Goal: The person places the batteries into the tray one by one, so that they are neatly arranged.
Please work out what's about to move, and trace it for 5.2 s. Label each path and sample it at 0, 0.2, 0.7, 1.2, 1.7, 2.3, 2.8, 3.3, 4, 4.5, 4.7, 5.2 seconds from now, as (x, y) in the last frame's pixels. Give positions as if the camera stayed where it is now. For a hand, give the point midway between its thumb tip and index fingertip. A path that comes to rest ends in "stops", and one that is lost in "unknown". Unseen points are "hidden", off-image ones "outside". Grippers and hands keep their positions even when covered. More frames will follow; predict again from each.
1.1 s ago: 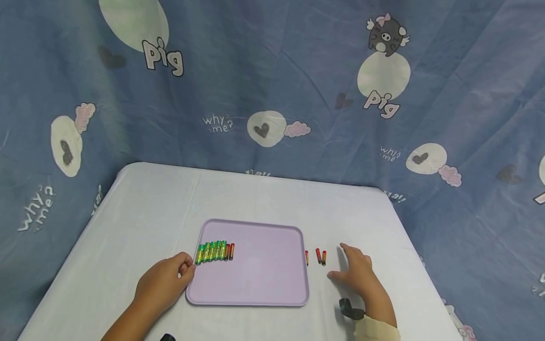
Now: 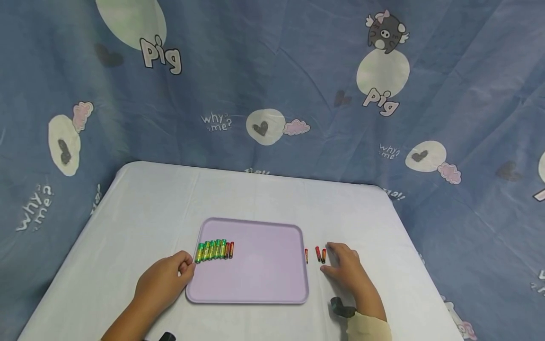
red and gold battery: (324, 256) (324, 256) (324, 256) (325, 255) (322, 251) (313, 249) (306, 246) (295, 247) (282, 243) (270, 243) (264, 242) (252, 242)
right hand: (316, 255) (314, 255) (315, 256) (316, 255) (311, 252) (302, 248) (295, 247) (285, 246) (273, 244) (260, 243) (255, 242) (243, 244)

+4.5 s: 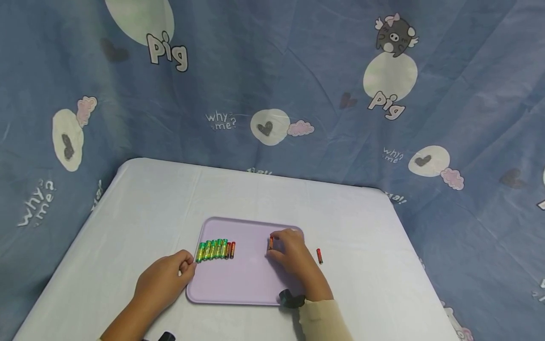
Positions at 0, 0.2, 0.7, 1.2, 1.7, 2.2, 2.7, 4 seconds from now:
red and gold battery: (272, 243) (266, 243) (254, 243) (246, 245) (240, 245) (236, 246) stops
right hand: (262, 243) (256, 243) (244, 244) (237, 246) (231, 247) (228, 247) stops

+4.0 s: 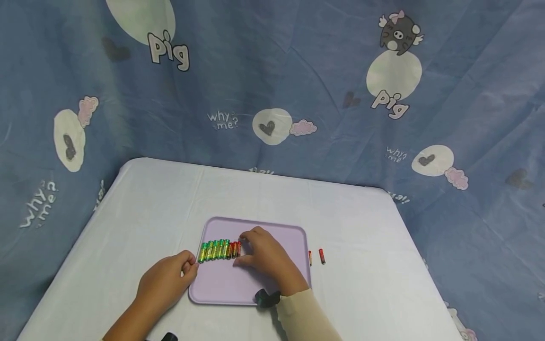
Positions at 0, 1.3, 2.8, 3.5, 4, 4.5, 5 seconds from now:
right hand: (230, 250) (281, 250) (310, 258) (312, 257) (313, 256) (312, 254) (306, 250)

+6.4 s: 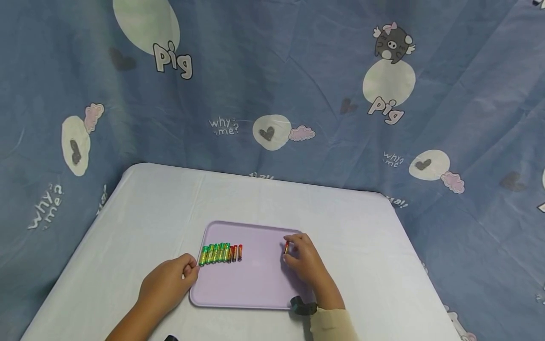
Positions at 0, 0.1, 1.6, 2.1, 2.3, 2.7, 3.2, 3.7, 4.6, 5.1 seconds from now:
red and gold battery: (287, 247) (283, 247) (249, 252) (245, 253) stops
right hand: (277, 246) (273, 246) (239, 253) (236, 253) (235, 252) (234, 252) (232, 252) (232, 252) (249, 249) (266, 248)

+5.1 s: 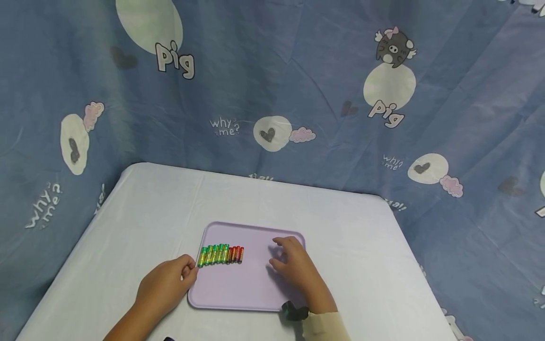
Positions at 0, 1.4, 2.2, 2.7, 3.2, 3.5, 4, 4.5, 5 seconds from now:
red and gold battery: (309, 264) (309, 264) (309, 263) (311, 262) (313, 258) (308, 253) (288, 251) (275, 247) hidden
right hand: (265, 249) (303, 260) (300, 261) (302, 260) (303, 257) (299, 252) (280, 251) (266, 247) unknown

